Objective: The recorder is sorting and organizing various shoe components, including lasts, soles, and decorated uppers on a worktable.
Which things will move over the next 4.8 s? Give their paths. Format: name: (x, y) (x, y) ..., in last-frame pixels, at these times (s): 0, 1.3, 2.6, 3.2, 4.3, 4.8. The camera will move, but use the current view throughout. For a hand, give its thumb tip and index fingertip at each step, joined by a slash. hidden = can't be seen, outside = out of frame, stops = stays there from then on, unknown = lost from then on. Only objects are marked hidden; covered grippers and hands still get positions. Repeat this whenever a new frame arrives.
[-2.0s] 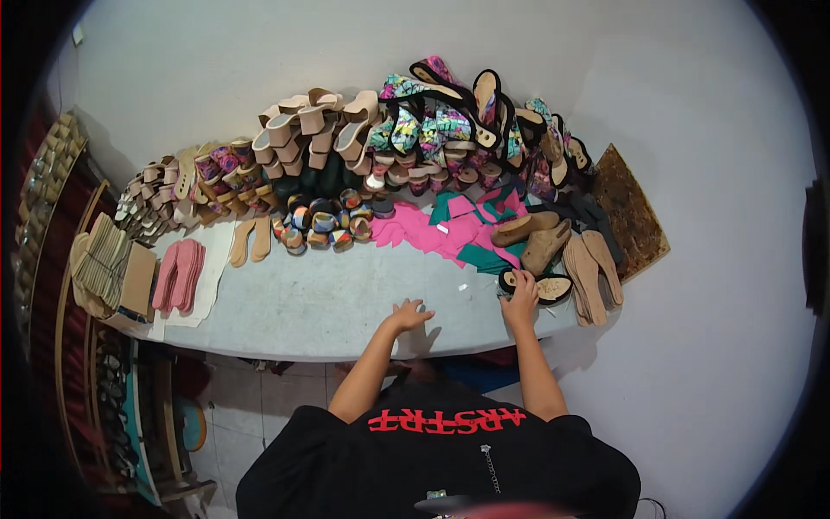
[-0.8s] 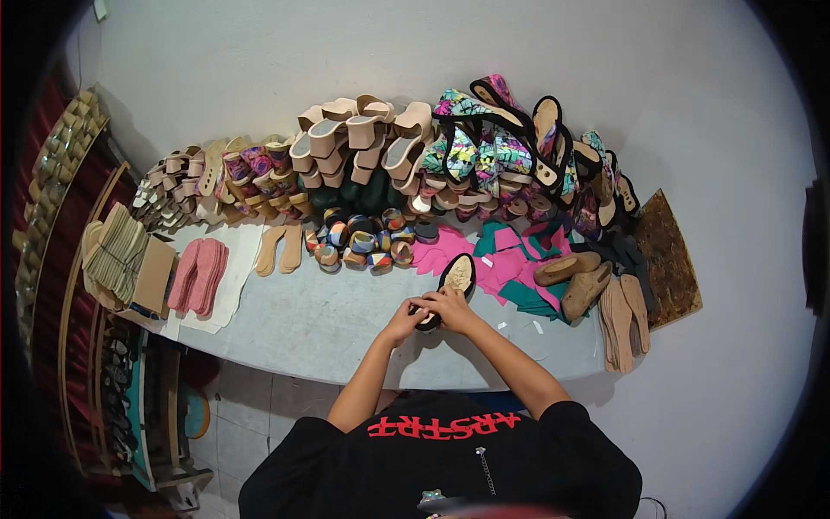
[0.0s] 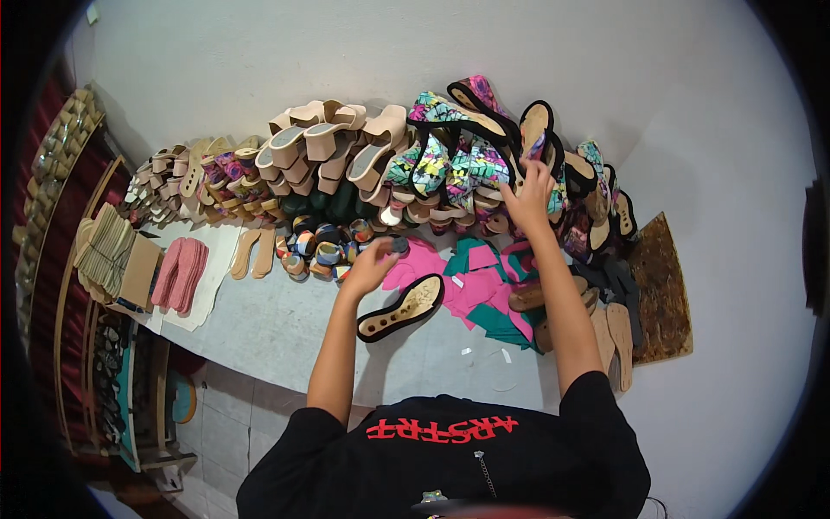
teal floral wedge with black sole: (454, 114) (477, 231) (455, 328) stops
teal floral wedge with tan base: (431, 165) (432, 158) (429, 297) (436, 302) stops
pink floral wedge with black sole: (480, 97) (480, 97) (480, 97) (465, 105) (476, 68) (501, 250)
teal floral wedge with tan base: (403, 165) (403, 165) (403, 165) (409, 165) (414, 154) (430, 215)
left hand: (395, 260)/(388, 244) (436, 188)/(414, 159) (412, 320)/(407, 294) (410, 196)/(390, 169) (410, 177)/(406, 151) (397, 262)/(405, 223)
right hand: (501, 186)/(520, 161) (510, 266)/(512, 246) (477, 244)/(478, 236) (465, 139)/(488, 108) (522, 99)/(517, 78) (531, 260)/(528, 247)

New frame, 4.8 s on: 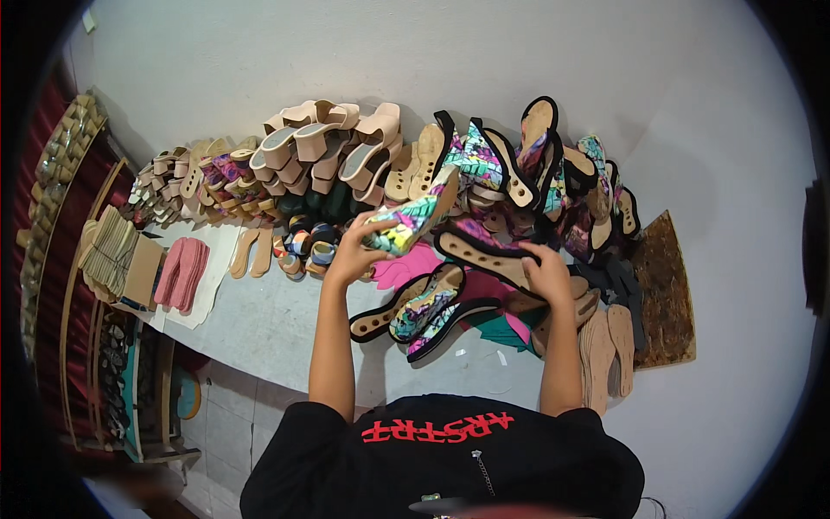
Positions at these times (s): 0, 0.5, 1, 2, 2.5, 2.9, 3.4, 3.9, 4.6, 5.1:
pink floral wedge with black sole: (488, 252) (515, 274) stops
teal floral wedge with tan base: (412, 217) (392, 282) (391, 270) (405, 261) stops
teal floral wedge with black sole: (449, 149) (449, 149) (449, 149) (456, 151) (407, 207) (389, 277) (395, 287) stops
teal floral wedge with black sole: (480, 157) (480, 157) (477, 154) (492, 131) (502, 219) (477, 277) (470, 292) (470, 296) (464, 304) (458, 315)
black-edged patterned wedge sole: (511, 175) (511, 175) (504, 154) (512, 132) (522, 239) (499, 290) (511, 301) (507, 295) (543, 328) (526, 323)
left hand: (388, 262)/(395, 223) (363, 311)/(380, 287) (404, 268)/(404, 249) (454, 177)/(446, 158) (371, 233)/(380, 211) (363, 293)/(371, 277) (378, 292)/(382, 274) (484, 303)/(466, 262) (465, 329)/(454, 314) (451, 336)/(448, 325)
right hand: (526, 261)/(524, 247) (519, 222)/(535, 203) (472, 190)/(500, 149) (493, 172)/(516, 131) (523, 279)/(537, 226) (488, 316)/(503, 269) (494, 307)/(513, 282) (507, 318)/(526, 298) (511, 358)/(532, 356) (489, 342)/(521, 342)

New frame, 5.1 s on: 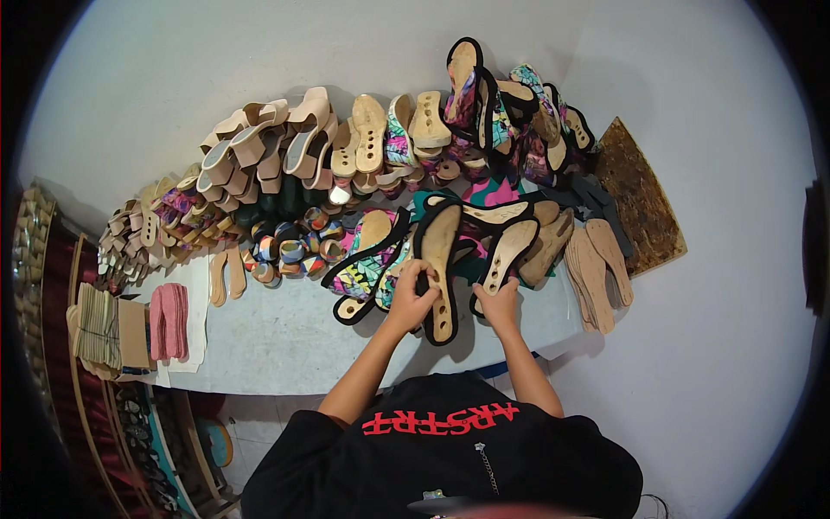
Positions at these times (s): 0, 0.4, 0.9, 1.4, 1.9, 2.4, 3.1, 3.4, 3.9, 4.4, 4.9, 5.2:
pink floral wedge with black sole: (490, 213) (490, 213) (480, 203) (458, 206) stops
teal floral wedge with black sole: (437, 269) (468, 298) stops
pink floral wedge with black sole: (462, 82) (462, 82) (462, 82) (460, 71) (435, 66) (360, 115) (349, 121) stops
teal floral wedge with black sole: (492, 114) (492, 114) (492, 114) (490, 105) (522, 96) (426, 103) (382, 117) stops
left hand: (436, 291)/(430, 281) (461, 308)/(468, 292) (477, 255)/(481, 241) (469, 113)/(443, 92) (424, 79)/(429, 81) (334, 126)/(351, 128) (360, 158)/(354, 137) (355, 152)/(342, 131) (356, 152)/(342, 132) (344, 153)/(342, 137) (360, 244)/(340, 233) (366, 290)/(343, 264)
right hand: (477, 288)/(510, 280) (504, 286)/(524, 278) (520, 221)/(537, 206) (475, 140)/(508, 120) (528, 126)/(524, 119) (445, 110)/(437, 117) (390, 122)/(395, 127) (386, 121)/(397, 119) (364, 140)/(383, 124) (360, 149)/(374, 122) (387, 167)/(400, 136) (388, 259)/(393, 236)

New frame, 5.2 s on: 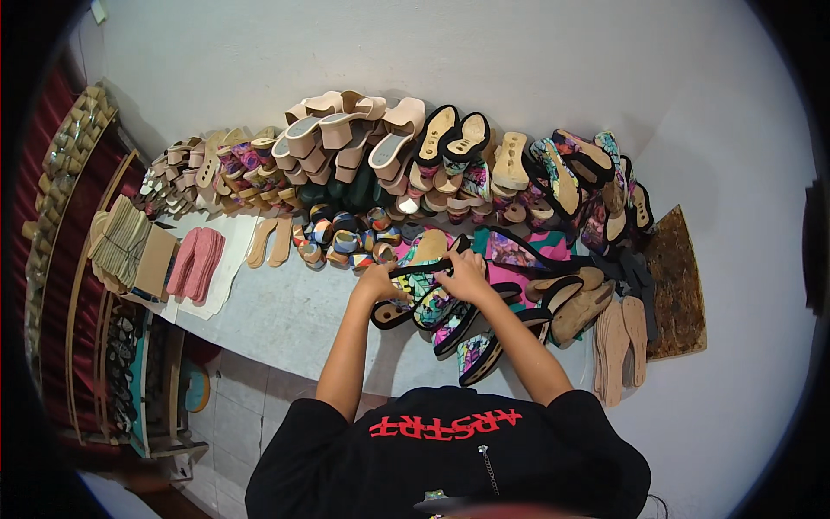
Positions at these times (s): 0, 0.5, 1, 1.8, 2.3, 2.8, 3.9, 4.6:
teal floral wedge with tan base: (436, 305) (457, 285) stops
teal floral wedge with black sole: (418, 274) (439, 219) (492, 160) (506, 137) (502, 137) (505, 139) stops
teal floral wedge with tan base: (555, 176) (555, 176) (556, 171) (549, 170) (547, 171) (555, 166) (612, 167) (612, 167)
purple floral wedge with black sole: (584, 154) (584, 154) (584, 154) (584, 154) (584, 154) (584, 154) (515, 277) (526, 269)
left hand: (407, 301)/(391, 269) (427, 250)/(406, 222) (480, 200)/(458, 170) (513, 171)/(501, 148) (517, 171)/(500, 155) (508, 180)/(503, 150) (484, 298)/(478, 265) (528, 271)/(511, 247)
right hand: (437, 278)/(448, 259) (420, 328)/(438, 291) (539, 202)/(558, 190) (547, 166)/(559, 149) (542, 182)/(557, 162) (549, 178)/(569, 148) (508, 306)/(507, 276) (575, 213)/(596, 199)

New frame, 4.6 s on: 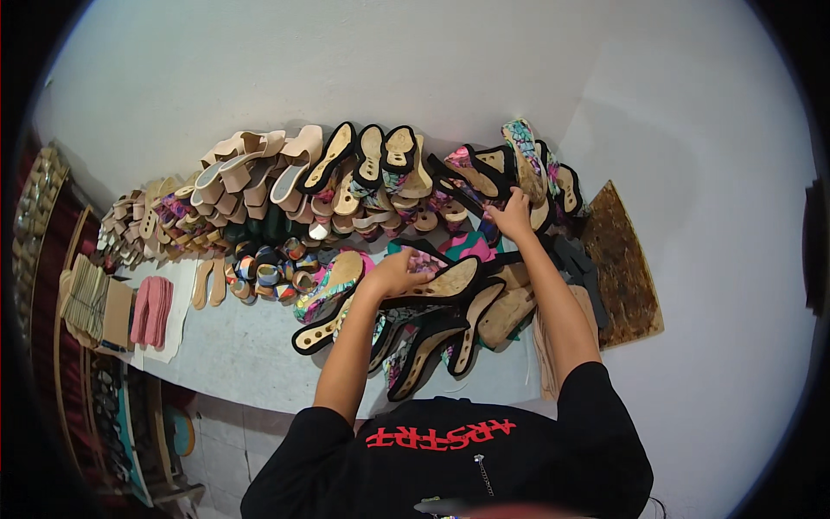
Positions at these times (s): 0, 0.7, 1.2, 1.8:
pink floral wedge with black sole: (421, 250) (431, 247) (442, 262) (432, 262)
purple floral wedge with black sole: (432, 279) (432, 291) (439, 304) (425, 296)
pink floral wedge with black sole: (475, 175) (521, 184) (511, 213) (478, 233)
left hand: (433, 281)/(418, 258) (462, 260)/(456, 255) (458, 304)/(452, 275) (407, 274)/(413, 249)
right hand: (488, 209)/(510, 190) (540, 190)/(547, 181) (503, 201)/(514, 194) (435, 230)/(446, 214)

